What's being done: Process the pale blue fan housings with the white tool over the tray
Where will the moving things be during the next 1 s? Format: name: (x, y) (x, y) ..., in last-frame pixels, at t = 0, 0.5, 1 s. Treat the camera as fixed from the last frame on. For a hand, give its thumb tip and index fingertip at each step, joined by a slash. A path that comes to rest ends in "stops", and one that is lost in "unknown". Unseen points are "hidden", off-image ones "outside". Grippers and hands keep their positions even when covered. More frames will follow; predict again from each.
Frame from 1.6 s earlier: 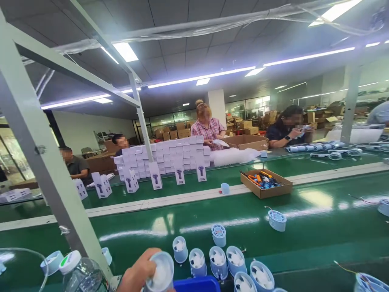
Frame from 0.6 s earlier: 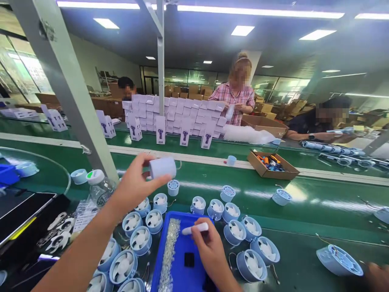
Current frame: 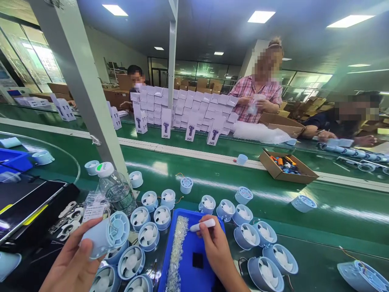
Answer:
pale blue fan housing: (144, 200) (111, 238) (120, 239)
white pen-shaped tool: (202, 225) (232, 251) (232, 258)
right hand: (202, 224)/(200, 226) (231, 246)/(225, 240) (230, 258)/(225, 251)

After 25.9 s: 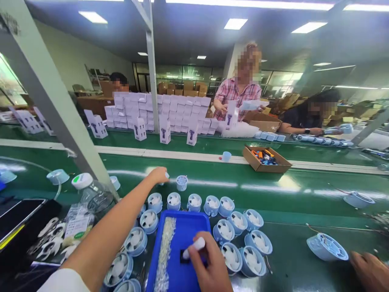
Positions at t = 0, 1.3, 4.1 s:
white pen-shaped tool: (194, 248) (219, 277) (175, 258)
pale blue fan housing: hidden (120, 234) (163, 227)
left hand: (173, 174)/(171, 171) (113, 219)/(119, 215) (170, 208)/(166, 204)
right hand: (191, 244)/(188, 245) (220, 277)/(218, 268) (245, 244)/(242, 263)

